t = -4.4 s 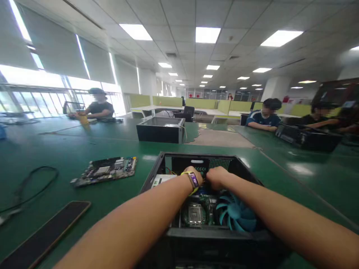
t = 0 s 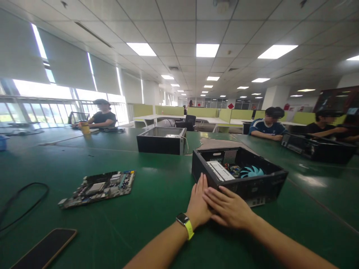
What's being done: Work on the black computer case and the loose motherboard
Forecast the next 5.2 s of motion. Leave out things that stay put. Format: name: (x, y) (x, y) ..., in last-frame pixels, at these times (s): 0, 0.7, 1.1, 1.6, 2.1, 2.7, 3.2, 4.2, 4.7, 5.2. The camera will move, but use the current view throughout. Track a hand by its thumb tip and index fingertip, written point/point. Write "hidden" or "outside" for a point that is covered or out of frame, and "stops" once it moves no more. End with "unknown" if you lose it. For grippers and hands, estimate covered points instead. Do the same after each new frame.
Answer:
black computer case with blue fan: (238, 176) (236, 159) (236, 154) stops
loose motherboard: (101, 188) (102, 187) (127, 183) (180, 216) (208, 243) (207, 252) (209, 258) (211, 262) (211, 262) (210, 259)
left hand: (218, 207)/(206, 177) (128, 188)/(117, 183) (144, 190)/(138, 183) (203, 241)/(197, 221) unknown
right hand: (213, 218)/(203, 200) (241, 185)/(234, 177) (237, 178)/(232, 168) (198, 198)/(198, 187) (210, 233)/(207, 222) (218, 235)/(211, 231) (223, 233)/(220, 234) (223, 231)/(220, 233) (222, 232)/(220, 234) (219, 228)/(216, 229)

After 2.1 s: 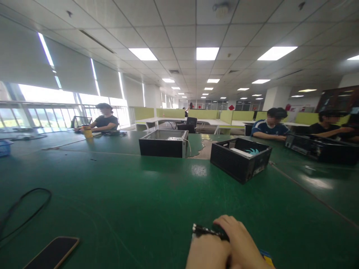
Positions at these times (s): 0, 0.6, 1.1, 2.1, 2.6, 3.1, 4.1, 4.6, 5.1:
loose motherboard: (216, 253) (215, 262) outside outside outside outside (218, 268) outside (218, 266)
right hand: (217, 241)/(214, 229) (226, 244)/(219, 239) (231, 241)/(228, 242) (231, 239)/(227, 241) (230, 240)/(227, 242) (226, 235)/(223, 237) (223, 235)/(218, 231) (223, 233)/(218, 229) (227, 217)/(225, 216)

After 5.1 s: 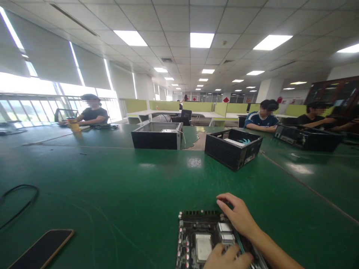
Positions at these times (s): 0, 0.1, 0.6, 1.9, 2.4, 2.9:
loose motherboard: (210, 244) (204, 235) (146, 193) (110, 178) stops
left hand: outside/(248, 258) outside/(240, 258) (162, 207)/(169, 196) unknown
right hand: (219, 201)/(217, 201) (222, 197)/(220, 198) (224, 195)/(221, 196) (232, 151)/(237, 147) (231, 149)/(237, 144) (232, 155)/(239, 150)

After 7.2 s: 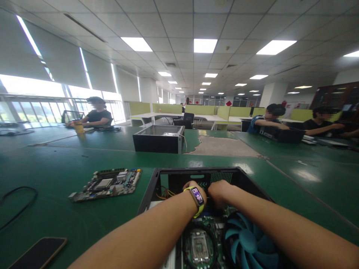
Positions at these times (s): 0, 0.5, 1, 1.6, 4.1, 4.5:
black computer case with blue fan: (210, 226) (210, 226) (210, 226) (210, 226) (215, 210) (223, 178)
left hand: (199, 214)/(200, 209) (197, 212)/(201, 207) (207, 205)/(201, 201) (201, 207)/(201, 207) (169, 213)/(155, 184) (223, 213)/(200, 179)

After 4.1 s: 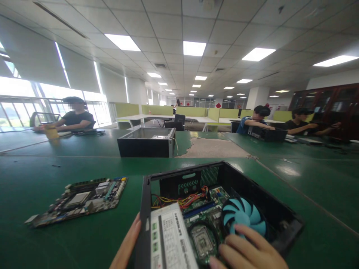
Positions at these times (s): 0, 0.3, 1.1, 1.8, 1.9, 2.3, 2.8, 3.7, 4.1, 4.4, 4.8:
black computer case with blue fan: (210, 220) (219, 184) (216, 158) (214, 147) stops
loose motherboard: (83, 200) (83, 200) (86, 197) (97, 197) (114, 203) (160, 242) (202, 266) outside stops
left hand: (158, 230)/(143, 195) (220, 223)/(193, 186) (118, 199)/(108, 189) (122, 205)/(123, 195) (137, 221)/(140, 205) unknown

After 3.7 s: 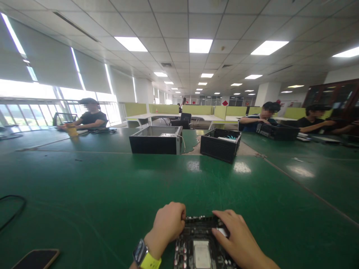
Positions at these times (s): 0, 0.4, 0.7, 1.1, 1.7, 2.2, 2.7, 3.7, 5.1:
left hand: (179, 222)/(183, 222) (179, 223)/(183, 221) (180, 221)/(184, 219) (178, 220)/(183, 220) (180, 222)/(184, 218) (178, 221)/(183, 221) (179, 220)/(183, 220) (181, 220)/(184, 221) (231, 262)/(230, 258)

